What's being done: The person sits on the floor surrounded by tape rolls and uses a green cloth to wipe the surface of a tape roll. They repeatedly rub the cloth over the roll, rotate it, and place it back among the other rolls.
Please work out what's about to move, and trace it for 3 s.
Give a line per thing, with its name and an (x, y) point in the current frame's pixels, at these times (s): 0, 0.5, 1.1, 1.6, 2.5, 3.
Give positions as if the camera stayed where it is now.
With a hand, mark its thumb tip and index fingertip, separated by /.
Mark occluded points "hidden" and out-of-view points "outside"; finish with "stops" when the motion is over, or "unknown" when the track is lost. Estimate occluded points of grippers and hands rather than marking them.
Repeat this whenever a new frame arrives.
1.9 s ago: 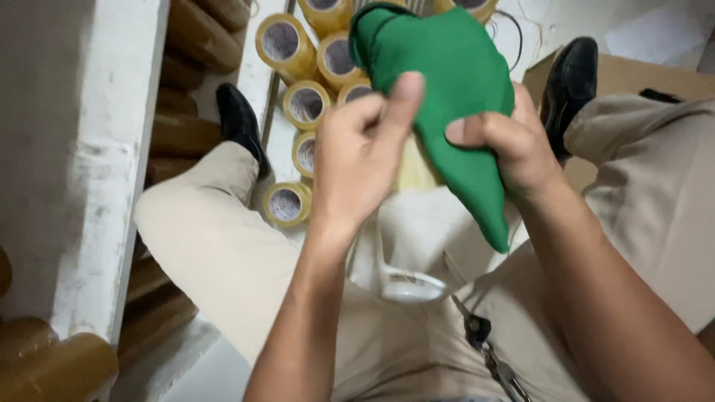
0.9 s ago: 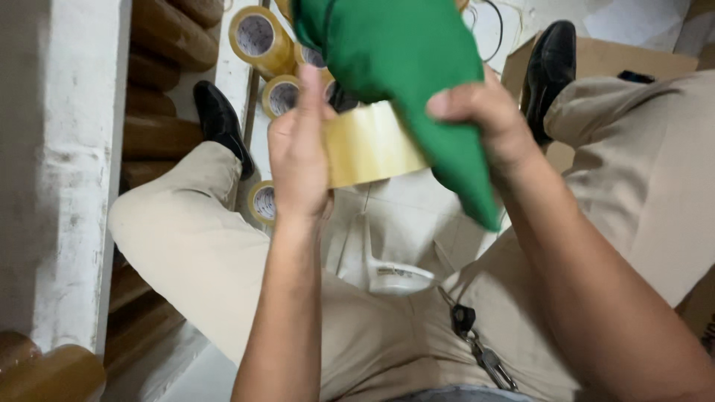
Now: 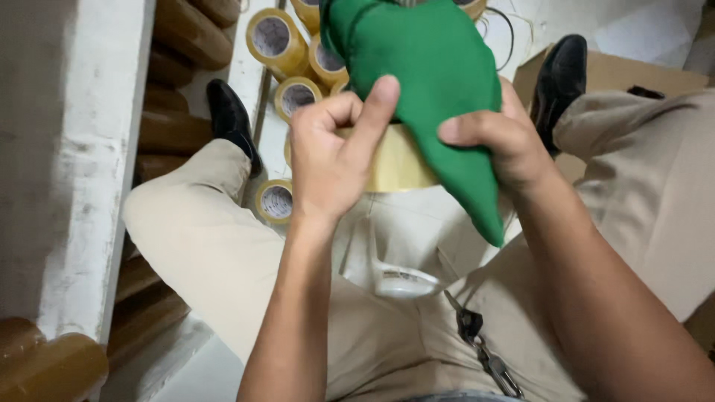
green cloth: (433, 84) (453, 74) (471, 61) (440, 79) (485, 69) (423, 44)
roll of clear yellowish tape: (397, 156) (410, 148) (418, 127) (403, 156) (346, 135) (264, 49)
left hand: (389, 87)/(338, 149) (417, 79)/(363, 143) (364, 66)/(369, 128) (408, 84)/(350, 145) (299, 135)/(318, 133) (262, 78)/(234, 76)
right hand: (447, 131)/(423, 80) (468, 111)/(442, 60) (513, 82)/(479, 57) (454, 130)/(433, 79) (477, 50)/(481, 51) (407, 50)/(424, 49)

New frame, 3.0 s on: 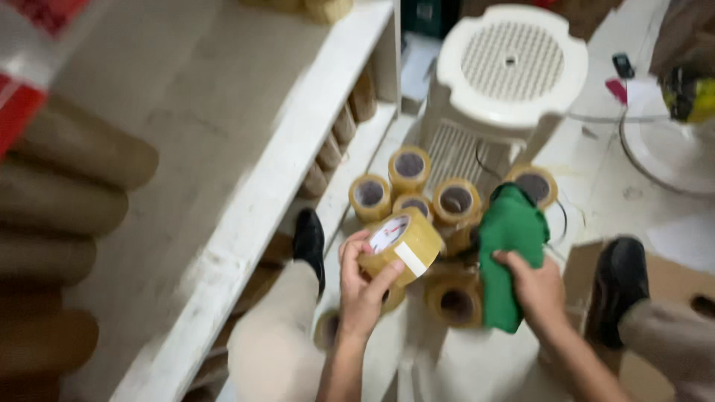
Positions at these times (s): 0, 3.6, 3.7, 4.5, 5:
green cloth: (512, 251) hidden (464, 237) (472, 241) (492, 280)
roll of clear yellowish tape: (402, 246) outside outside hidden hidden
left hand: (397, 266)/(373, 257) (339, 5)/outside (341, 15)/outside (477, 283)/(461, 257) (499, 318)/(481, 301)

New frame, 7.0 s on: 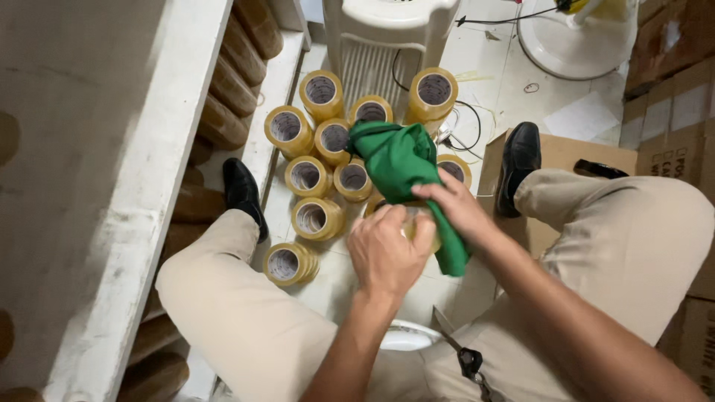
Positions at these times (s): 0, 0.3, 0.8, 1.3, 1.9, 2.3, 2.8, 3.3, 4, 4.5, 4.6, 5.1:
green cloth: (408, 173) (409, 157) (417, 163) (408, 150) (402, 163) (400, 144) (404, 148) (401, 131) (417, 123) (407, 151) (411, 150) (417, 153)
roll of clear yellowish tape: (411, 229) (414, 221) (409, 215) (410, 216) (396, 224) (395, 221) (404, 208) (401, 200) (408, 193) (405, 215) (412, 208) (410, 208)
left hand: (423, 216)/(410, 231) (405, 196)/(403, 226) (397, 186)/(393, 214) (403, 191)/(398, 219) (380, 192)/(380, 217) (351, 172)/(373, 218) (392, 165)/(396, 208) (371, 153)/(386, 201) (351, 169)/(376, 191) (398, 168)/(392, 209) (405, 173)/(395, 213) (404, 168)/(394, 207)
right hand: (412, 188)/(411, 169) (408, 178)/(418, 148) (403, 200)/(408, 179) (424, 177)/(415, 171) (401, 206)/(409, 179) (405, 205)/(407, 174) (410, 184)/(411, 160) (402, 188)/(407, 156) (434, 150)/(420, 130) (396, 178)/(406, 164) (409, 166)/(411, 163) (401, 178)/(408, 168)

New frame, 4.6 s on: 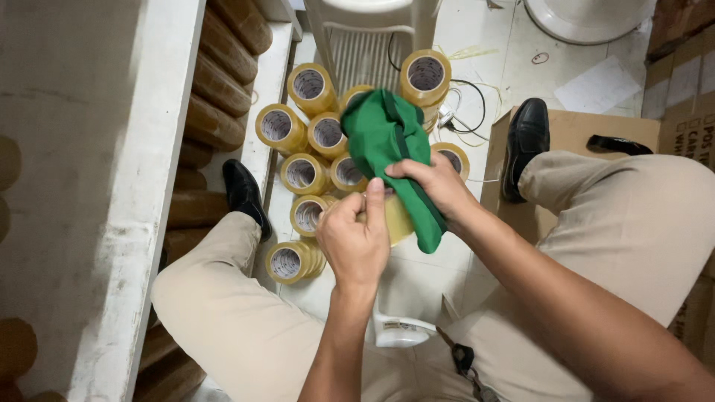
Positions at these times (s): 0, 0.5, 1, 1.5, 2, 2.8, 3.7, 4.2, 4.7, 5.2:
green cloth: (391, 151) (397, 154) (401, 147) (411, 153) (397, 143) (401, 127) (387, 92) (386, 82) (397, 81) (393, 79)
roll of clear yellowish tape: (391, 216) (388, 216) (386, 202) (381, 199) (408, 209) (386, 211) (383, 161) (376, 156) (391, 149) (388, 159)
left hand: (376, 182)/(372, 222) (374, 177)/(370, 217) (383, 184)/(383, 200) (399, 169)/(388, 201) (411, 202)/(389, 213) (379, 173)/(371, 208) (368, 122)/(366, 165) (341, 116)/(359, 160) (349, 123)/(365, 131) (359, 102)/(369, 165)
right hand: (388, 169)/(393, 164) (379, 183)/(392, 169) (388, 160)/(391, 165) (388, 164)/(395, 161) (411, 152)/(396, 166) (393, 168)/(398, 150) (385, 128)/(383, 107) (382, 133)/(379, 100) (419, 103)/(398, 105) (390, 133)/(386, 97)

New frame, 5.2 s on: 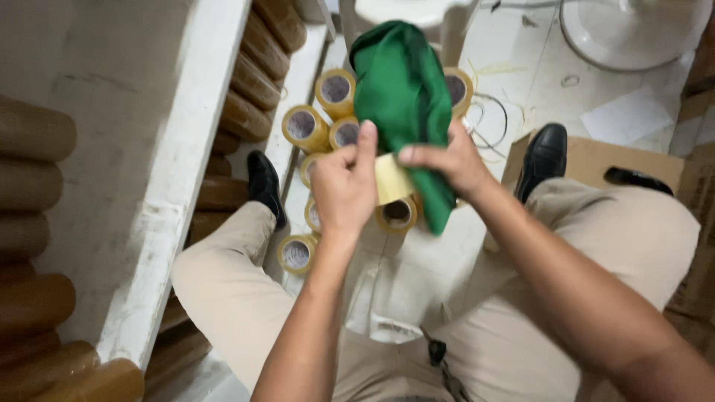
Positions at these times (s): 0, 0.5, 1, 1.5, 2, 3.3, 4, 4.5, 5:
green cloth: (404, 106) (421, 96) (401, 104) (423, 89) (409, 101) (403, 165) (433, 184) (430, 185) (424, 186)
roll of clear yellowish tape: (391, 179) (405, 163) (392, 179) (399, 162) (399, 169) (392, 227) (391, 232) (414, 230) (394, 236)
left hand: (369, 128)/(373, 183) (348, 132)/(373, 163) (379, 123)/(371, 183) (329, 131)/(352, 167) (362, 123)/(376, 177) (388, 218)/(364, 229) (396, 217)/(374, 244) (397, 219)/(386, 229) (407, 234)/(371, 241)
right hand: (396, 155)/(397, 120) (438, 125)/(422, 120) (392, 156)/(397, 130) (436, 122)/(419, 116) (410, 131)/(408, 108) (409, 170)/(405, 182) (412, 195)/(422, 196) (434, 184)/(423, 197) (419, 184)/(412, 202)

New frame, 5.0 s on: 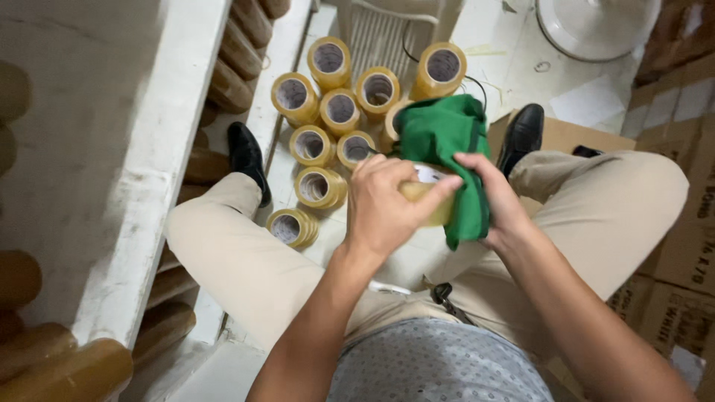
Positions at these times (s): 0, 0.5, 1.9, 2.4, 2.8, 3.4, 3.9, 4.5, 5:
roll of clear yellowish tape: (427, 193) (433, 185) (434, 193) (430, 197) (424, 190) (438, 195) (436, 201) (437, 191) (441, 200)
left hand: (455, 185)/(413, 195) (425, 165)/(429, 162) (479, 196)/(425, 203) (432, 170)/(424, 176) (455, 191)/(411, 190) (434, 181)/(433, 161) (468, 195)/(424, 199) (429, 179)/(442, 158) (471, 201)/(417, 197)
right hand: (447, 145)/(434, 164) (460, 146)/(444, 160) (459, 137)/(444, 154) (460, 154)/(441, 168) (453, 146)/(439, 162) (467, 148)/(444, 160) (458, 140)/(441, 160) (461, 143)/(440, 157) (462, 149)/(440, 165)

